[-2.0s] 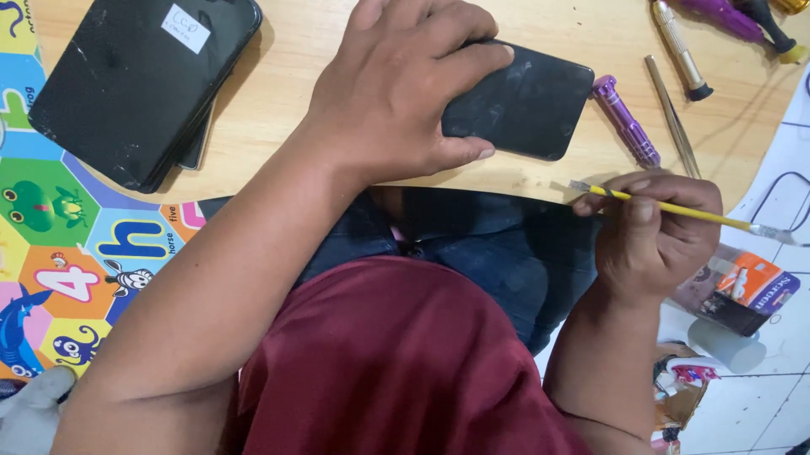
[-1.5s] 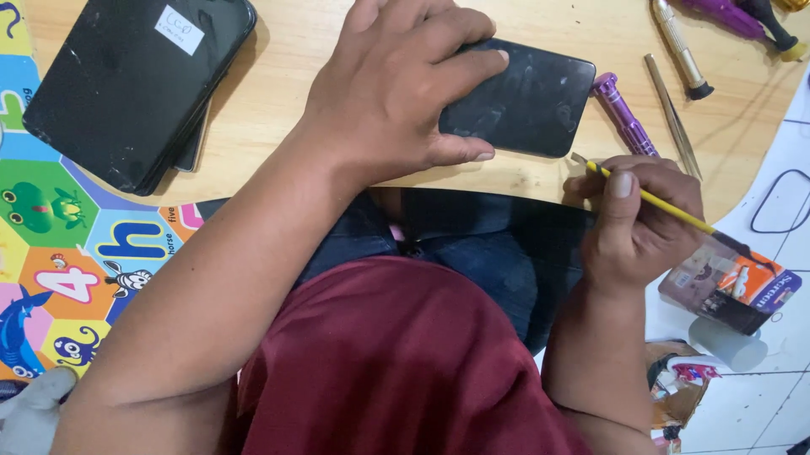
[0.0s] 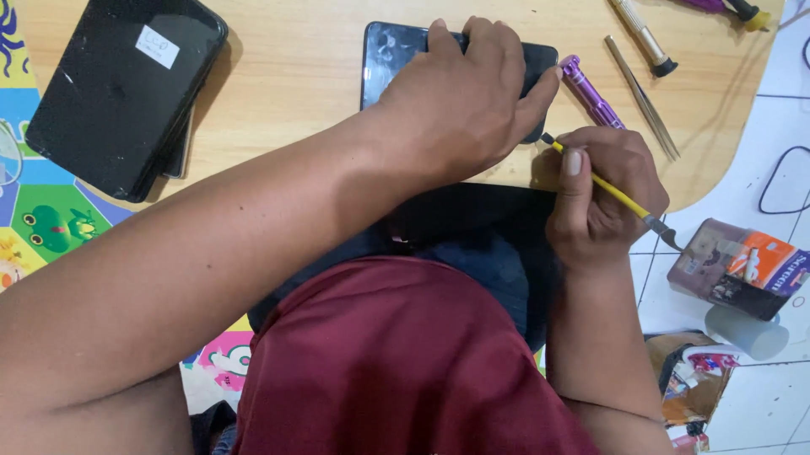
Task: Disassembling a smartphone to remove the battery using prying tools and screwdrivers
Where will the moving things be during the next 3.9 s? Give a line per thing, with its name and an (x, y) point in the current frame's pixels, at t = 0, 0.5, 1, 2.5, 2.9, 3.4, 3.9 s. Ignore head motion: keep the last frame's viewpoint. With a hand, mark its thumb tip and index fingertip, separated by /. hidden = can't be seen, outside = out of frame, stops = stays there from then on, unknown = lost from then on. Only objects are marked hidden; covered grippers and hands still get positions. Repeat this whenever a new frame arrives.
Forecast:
dark smartphone with blue frame: (458, 82) (462, 79) (476, 82) (496, 147) (506, 142) (517, 142) (493, 137)
yellow-handled prying blade: (613, 191) (629, 177) (683, 169) (602, 230) (603, 225) (596, 229) (558, 262)
left hand: (504, 92)/(558, 48) (496, 99)/(546, 57) (529, 90)/(529, 50) (506, 190)/(504, 173) (572, 205)/(534, 159) (591, 193)/(546, 162) (459, 169)/(468, 92)
right hand: (578, 147)/(583, 156) (600, 137)/(601, 145) (635, 152)/(645, 131) (552, 181)/(565, 183) (558, 170)/(558, 170) (567, 168)/(563, 168) (545, 181)/(552, 187)

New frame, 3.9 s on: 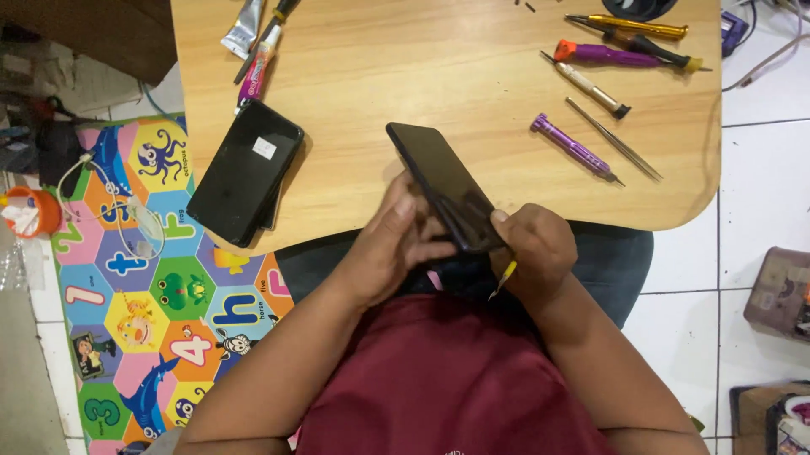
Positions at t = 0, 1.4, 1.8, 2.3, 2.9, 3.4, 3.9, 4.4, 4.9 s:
dark smartphone with blue frame: (445, 187) (427, 248) (433, 253) (442, 253) (445, 256) (445, 259) (449, 260) (451, 257) (456, 273)
yellow-handled prying blade: (511, 265) (460, 124) stops
left hand: (410, 199)/(433, 166) (392, 272)/(426, 225) (394, 272)/(430, 229) (409, 295)/(435, 232) (425, 312)/(439, 239) (423, 307)/(440, 243) (433, 320)/(441, 249) (433, 317)/(443, 248) (443, 332)/(453, 261)
right hand: (493, 212)/(495, 214) (466, 210)/(475, 181) (476, 213)/(485, 186) (486, 223)/(493, 187) (481, 250)/(487, 189) (480, 260)/(488, 196) (475, 266)/(479, 199) (472, 273)/(482, 204) (515, 285)/(488, 219)

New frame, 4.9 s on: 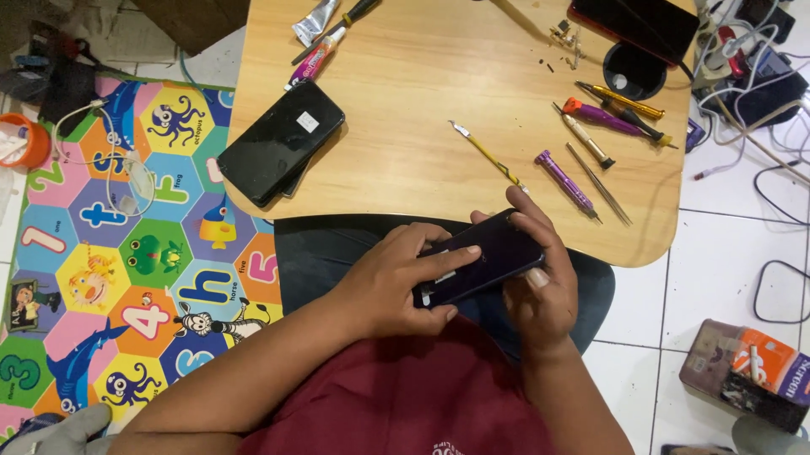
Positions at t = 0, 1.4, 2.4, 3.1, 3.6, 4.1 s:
left hand: (456, 313)/(478, 250) (445, 265)/(469, 254) (441, 238)/(433, 246) (445, 234)/(436, 251) (443, 248)/(432, 262) (472, 312)/(478, 241)
right hand: (528, 273)/(511, 221) (494, 284)/(500, 250) (509, 286)/(510, 271) (506, 288)/(508, 273) (500, 287)/(507, 276) (505, 279)/(498, 265)

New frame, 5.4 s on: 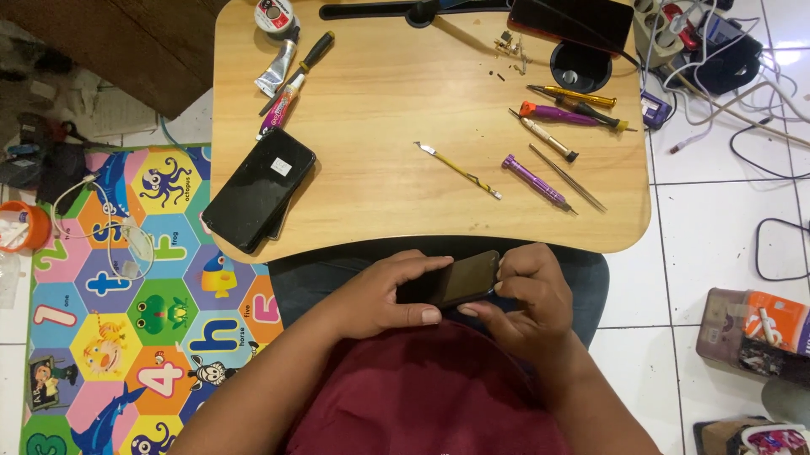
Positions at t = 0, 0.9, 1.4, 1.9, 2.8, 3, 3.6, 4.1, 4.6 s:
dark smartphone with blue frame: (443, 282) (445, 281) (444, 280) (443, 282) (436, 287) (434, 284) (436, 283) (392, 271) (380, 247)
left hand: (440, 319)/(450, 261) (445, 319)/(436, 261) (445, 320)/(434, 258) (449, 324)/(437, 260) (444, 334)/(438, 259) (441, 332)/(435, 261) (444, 330)/(436, 258) (402, 313)/(400, 242) (376, 292)/(378, 225)
right hand: (466, 304)/(497, 294) (477, 284)/(511, 292) (477, 275)/(511, 295) (480, 276)/(508, 301) (482, 297)/(506, 316) (475, 285)/(491, 296) (474, 283)/(496, 300) (503, 217)/(508, 216) (592, 187)/(591, 180)

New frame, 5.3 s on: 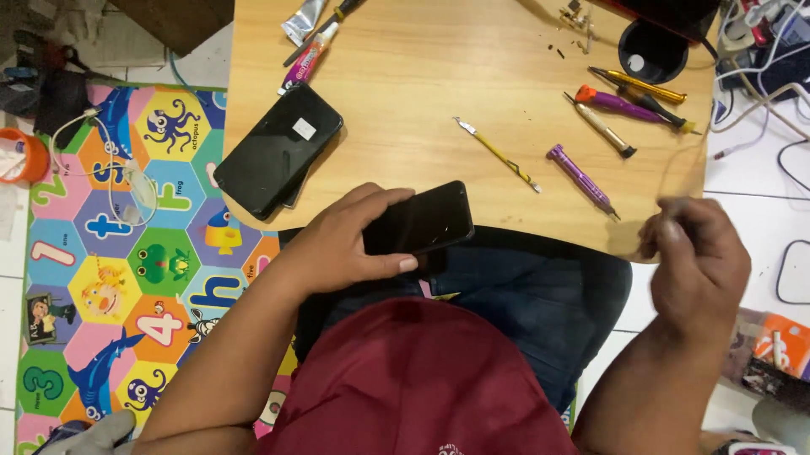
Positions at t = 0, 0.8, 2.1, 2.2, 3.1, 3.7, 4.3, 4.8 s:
dark smartphone with blue frame: (413, 222) (447, 221) (428, 180) (428, 180) (428, 188) stops
metal tweezers: (671, 209) (612, 270) (571, 293) (564, 293) (569, 290) (574, 260) (565, 255) (566, 252)
left hand: (404, 267)/(408, 198) (438, 263)/(444, 193) (484, 294)/(473, 296) (481, 293)/(469, 297) (434, 224)/(456, 172) (425, 220)/(455, 176) stops
right hand: (667, 226)/(664, 207) (595, 268)/(610, 254) (532, 293)/(552, 280) (524, 298)/(543, 282) (529, 280)/(528, 272) (524, 254)/(523, 248) (521, 251)/(518, 241) (518, 247)/(514, 239)

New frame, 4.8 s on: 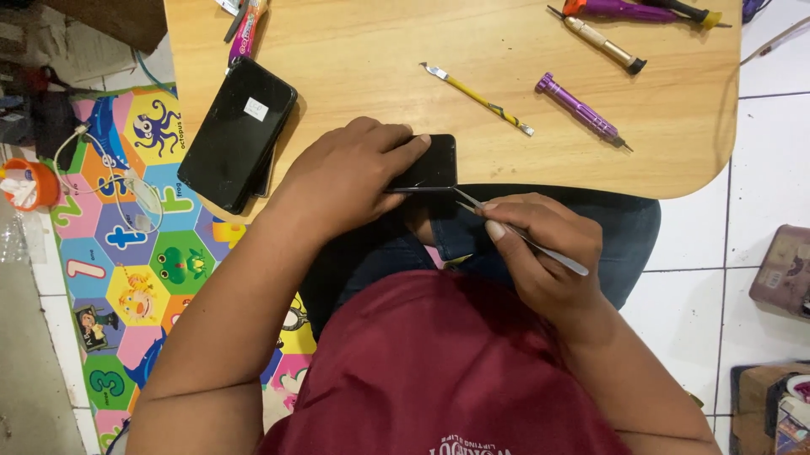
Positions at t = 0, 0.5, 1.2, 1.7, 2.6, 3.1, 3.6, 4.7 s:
metal tweezers: (521, 233) (514, 202) (495, 204) (517, 229) (493, 249) (488, 249) (490, 253) (508, 215)
left hand: (399, 198)/(422, 143) (406, 201)/(427, 141) (430, 191)/(424, 129) (432, 194)/(428, 127) (431, 174)/(413, 134) (426, 186)/(417, 137) (418, 195)/(420, 138) (414, 196)/(420, 135)
right hand: (492, 219)/(485, 211) (485, 193)/(473, 196) (471, 200)/(460, 200) (493, 224)/(481, 219) (463, 231)/(459, 223) (464, 230)/(455, 221) (463, 234)/(457, 223) (467, 195)/(462, 190)

